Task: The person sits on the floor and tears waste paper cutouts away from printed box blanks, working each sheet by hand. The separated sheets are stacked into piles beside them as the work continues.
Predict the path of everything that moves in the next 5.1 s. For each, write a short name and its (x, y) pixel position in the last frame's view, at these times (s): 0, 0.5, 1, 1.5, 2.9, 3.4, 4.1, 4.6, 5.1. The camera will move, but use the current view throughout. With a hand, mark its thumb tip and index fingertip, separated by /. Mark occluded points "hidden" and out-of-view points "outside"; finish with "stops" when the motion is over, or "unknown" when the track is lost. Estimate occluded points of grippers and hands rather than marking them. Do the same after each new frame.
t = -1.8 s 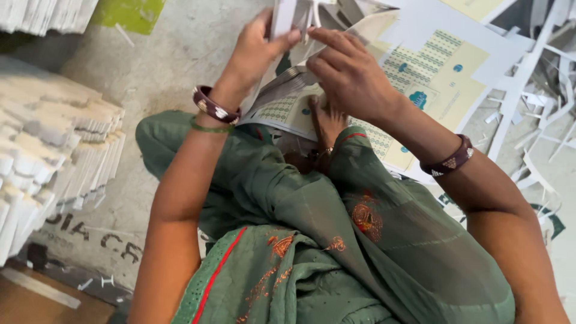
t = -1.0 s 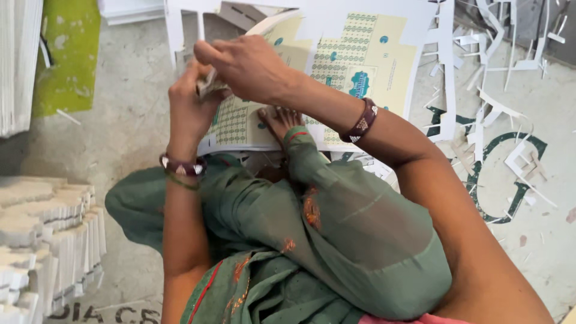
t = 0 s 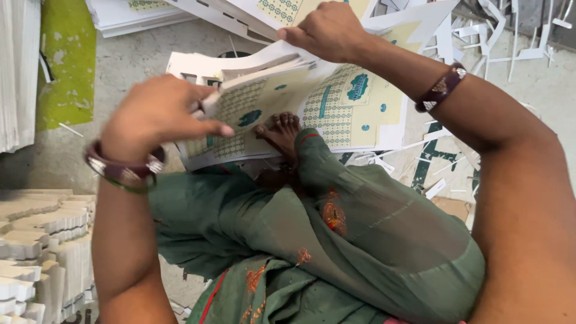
stack of printed box blanks: (248, 108) (220, 110) (230, 134) (221, 137) (235, 106) (244, 81) (236, 56) (238, 67) (238, 66)
stack of printed box blanks: (356, 90) (354, 96) (365, 103) (356, 94) hidden (329, 76) stops
white waste paper frame: (270, 52) (264, 44) (274, 70) (253, 51) hidden (368, 58) stops
left hand: (229, 135)/(213, 104) (277, 74)/(272, 80) (276, 98)/(274, 97) (265, 103)/(265, 99) (255, 112)/(259, 105) (252, 46)/(244, 30) (248, 110)/(245, 105) (277, 119)/(265, 103) (281, 115)/(267, 102)
right hand: (280, 35)/(298, 41) (283, 60)/(296, 53) (268, 72)/(295, 73) (253, 62)/(275, 55) unknown

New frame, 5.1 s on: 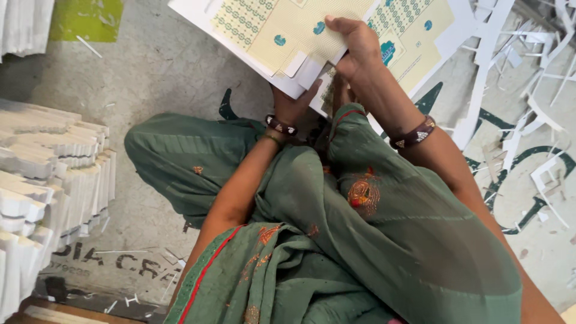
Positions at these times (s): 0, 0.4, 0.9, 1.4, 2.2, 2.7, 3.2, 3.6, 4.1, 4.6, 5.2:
stack of printed box blanks: (288, 18) (279, 13) (278, 10) (268, 18) (292, 7) outside (333, 10) (344, 21) (379, 18) (376, 19) (399, 39)
left hand: (320, 84)/(307, 67) (310, 81)/(303, 67) (304, 81)/(296, 63) (309, 85)/(302, 63) (288, 98)/(298, 78) outside (257, 35)/(248, 15) (274, 43)/(262, 12) (286, 40)/(277, 8) (313, 17)/(282, 6) (320, 53)/(287, 42)
right hand: (332, 18)/(327, 18) (321, 19)/(314, 19) (311, 26)/(306, 20) (302, 28)/(304, 15) outside (324, 54)/(328, 40) (358, 55)/(368, 35) outside (309, 22)/outside (302, 30)/(331, 11) (299, 62)/(332, 50)

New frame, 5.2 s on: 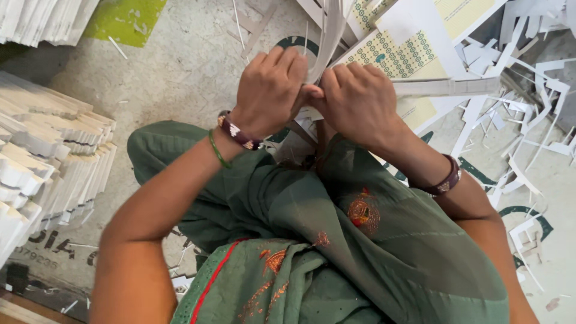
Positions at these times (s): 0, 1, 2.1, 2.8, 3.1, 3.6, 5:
stack of printed box blanks: (396, 90) (396, 126) (391, 102) (385, 109) (363, 84) (365, 96) (366, 101)
bunch of white waste paper strips: (328, 40) (371, 84) (381, 29) (373, 67) (354, 29) (366, 65) (227, 43)
left hand: (326, 90)/(298, 76) (324, 141)/(306, 127) (314, 116)/(303, 109) (301, 99)/(303, 121) (260, 50)/(283, 40) (306, 79)/(332, 96) (240, 82)/(198, 41)
right hand: (306, 94)/(337, 89) (317, 143)/(344, 138) (332, 126)/(353, 111) (319, 135)/(363, 118) (329, 80)/(367, 61) (332, 128)/(354, 92) (347, 69)/(387, 66)

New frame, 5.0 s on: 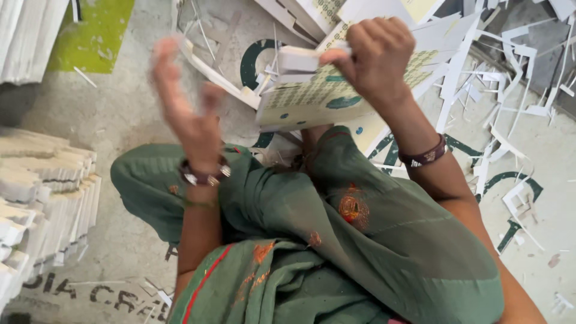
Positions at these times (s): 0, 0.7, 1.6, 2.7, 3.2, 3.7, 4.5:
stack of printed box blanks: (347, 95) (305, 113) (219, 88) outside outside hidden hidden
stack of printed box blanks: (373, 131) (373, 131) (373, 131) (373, 131) (373, 131) (373, 131) (350, 79)
white waste paper frame: (425, 61) (425, 61) (425, 61) (425, 61) (425, 61) (425, 61) outside
left hand: (215, 94)/(166, 60) (273, 128)/(267, 109) (182, 120)/(173, 107) unknown
right hand: (322, 65)/(360, 57) (340, 108)/(351, 94) (294, 91)/(294, 64) outside unknown

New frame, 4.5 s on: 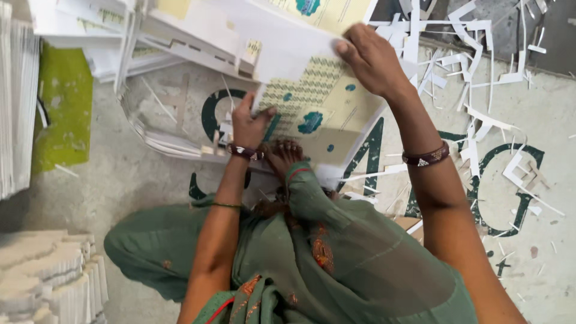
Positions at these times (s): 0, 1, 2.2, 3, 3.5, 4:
stack of printed box blanks: (311, 112) (288, 162) (316, 196) (286, 187) (305, 196) (289, 148)
white waste paper frame: (297, 40) (190, 175) (228, 167) (198, 154) (222, 166) (286, 75)
left hand: (274, 104)/(266, 93) (265, 159)/(251, 147) (269, 203)/(268, 173) (247, 180)/(255, 167) (264, 202)/(267, 189) (240, 163)/(236, 151)
right hand: (336, 42)/(349, 45) (235, 140)/(277, 134) (244, 161)/(270, 164) (223, 160)/(256, 145) (245, 150)/(270, 157) (343, 63)/(347, 73)

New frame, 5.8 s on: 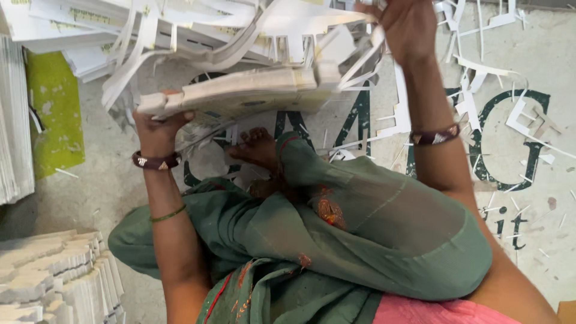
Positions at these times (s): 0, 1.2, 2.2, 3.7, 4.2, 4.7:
stack of printed box blanks: (248, 95) (258, 139) (252, 108) (239, 140) (243, 120) (238, 126)
white waste paper frame: (288, 22) (288, 22) (288, 22) (292, 30) (312, 11) hidden
left hand: (192, 114)/(181, 97) (199, 141)/(198, 138) (198, 123)/(187, 100) (188, 145)/(185, 137) (195, 133)/(189, 123) (191, 134)/(184, 127)

